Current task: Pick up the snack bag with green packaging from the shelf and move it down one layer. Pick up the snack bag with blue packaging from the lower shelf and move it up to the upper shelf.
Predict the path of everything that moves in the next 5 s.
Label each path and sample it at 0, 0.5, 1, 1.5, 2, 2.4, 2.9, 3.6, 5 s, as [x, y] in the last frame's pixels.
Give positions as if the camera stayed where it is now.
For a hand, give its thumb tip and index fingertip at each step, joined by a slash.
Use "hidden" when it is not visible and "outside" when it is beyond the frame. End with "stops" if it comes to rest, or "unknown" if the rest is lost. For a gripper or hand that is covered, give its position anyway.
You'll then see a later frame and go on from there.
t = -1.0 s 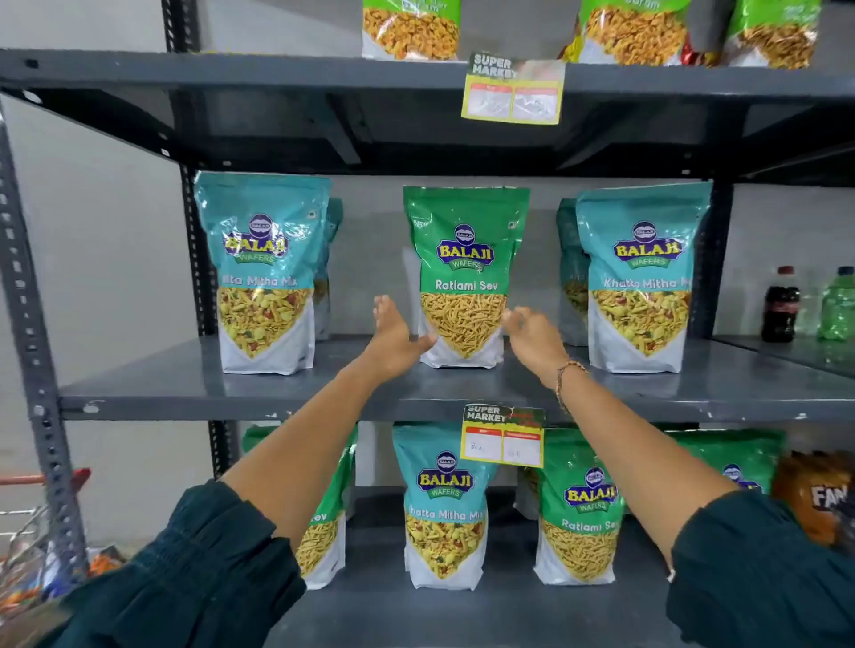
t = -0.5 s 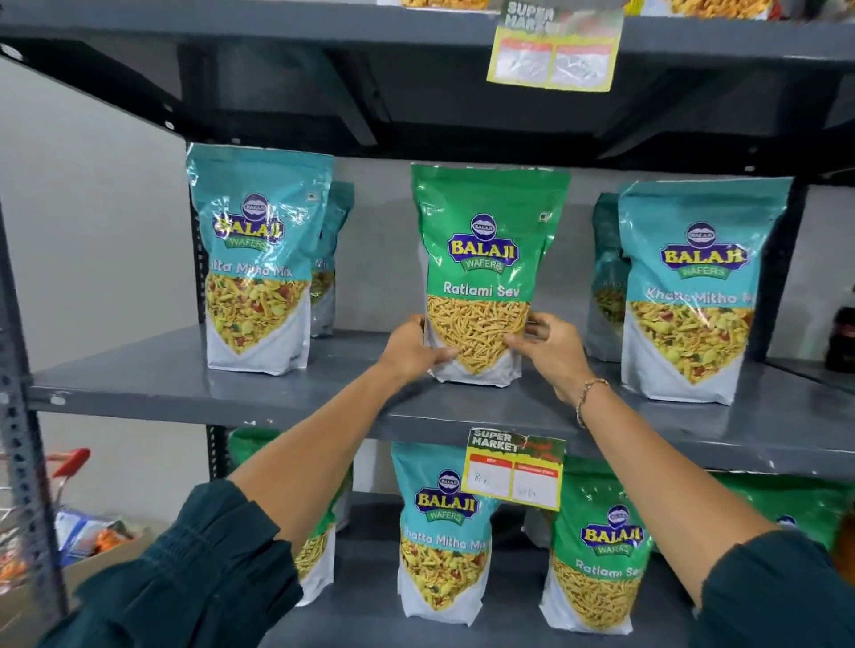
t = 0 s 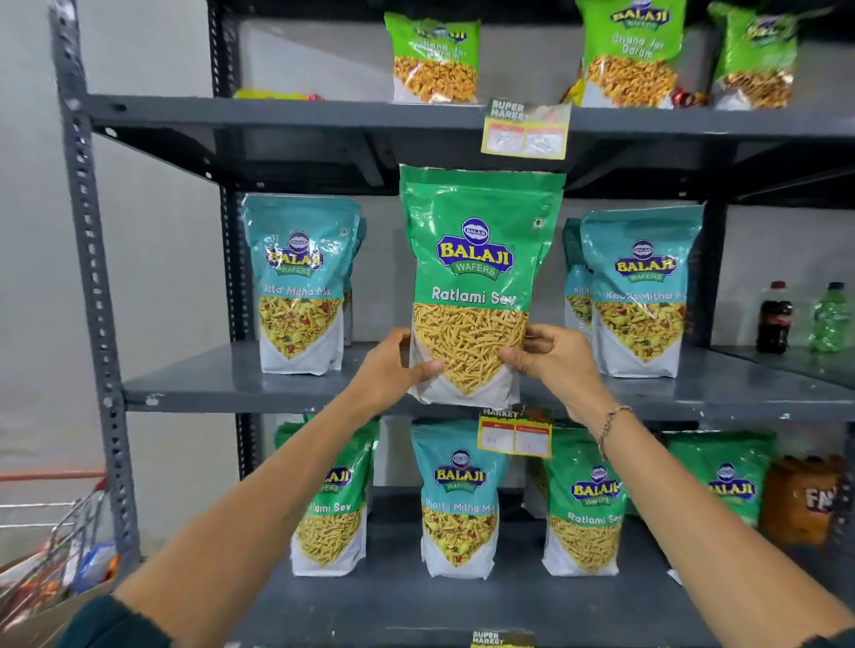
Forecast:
green Balaji Ratlami Sev snack bag: [473, 283] [440, 431] [392, 534] [378, 515] stops
blue Balaji Khatta Mitha Mix snack bag: [460, 498] [460, 498] [460, 498] [460, 498] [460, 498] [460, 498] [459, 485] [514, 542] [481, 267]
left hand: [446, 360]/[422, 336] [416, 541]/[380, 488] [374, 620]/[340, 576] [352, 579]/[334, 561] [348, 587]/[323, 569] [454, 570]/[436, 547] [435, 549]/[422, 524] [484, 627]/[468, 598] [450, 335]/[439, 313]
right hand: [497, 354]/[506, 334] [473, 525]/[485, 486] [419, 609]/[432, 566] [398, 575]/[407, 544] [403, 576]/[408, 544] [484, 551]/[504, 540] [474, 551]/[487, 539] [534, 641]/[551, 626] [502, 334]/[517, 324]

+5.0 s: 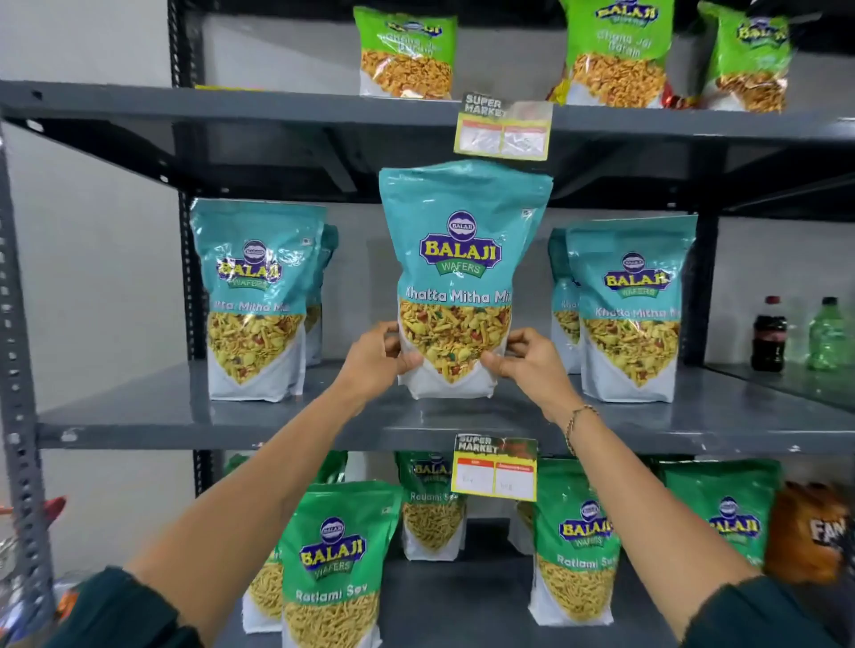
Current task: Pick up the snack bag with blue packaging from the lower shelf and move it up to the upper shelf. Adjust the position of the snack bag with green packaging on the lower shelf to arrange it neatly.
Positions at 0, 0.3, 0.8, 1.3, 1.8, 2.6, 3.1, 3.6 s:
green Balaji Ratlami Sev snack bag: [334, 572] [334, 572] [334, 572] [334, 572] [334, 572] [337, 560] [434, 533] [439, 532]
blue Balaji Khatta Mitha Mix snack bag: [457, 281] [457, 300] [456, 306] [454, 384] stops
left hand: [421, 357]/[410, 332] [429, 362]/[418, 341] [430, 366]/[422, 350] [413, 344]/[404, 339] [354, 486]/[368, 506] [323, 647]/[294, 632] [422, 611]/[396, 588] [425, 604]/[400, 583]
right hand: [480, 356]/[497, 345] [476, 360]/[490, 351] [475, 363]/[490, 353] [498, 347]/[505, 346] [407, 509]/[404, 519] [360, 639]/[375, 605] [456, 604]/[464, 578] [460, 603]/[468, 574]

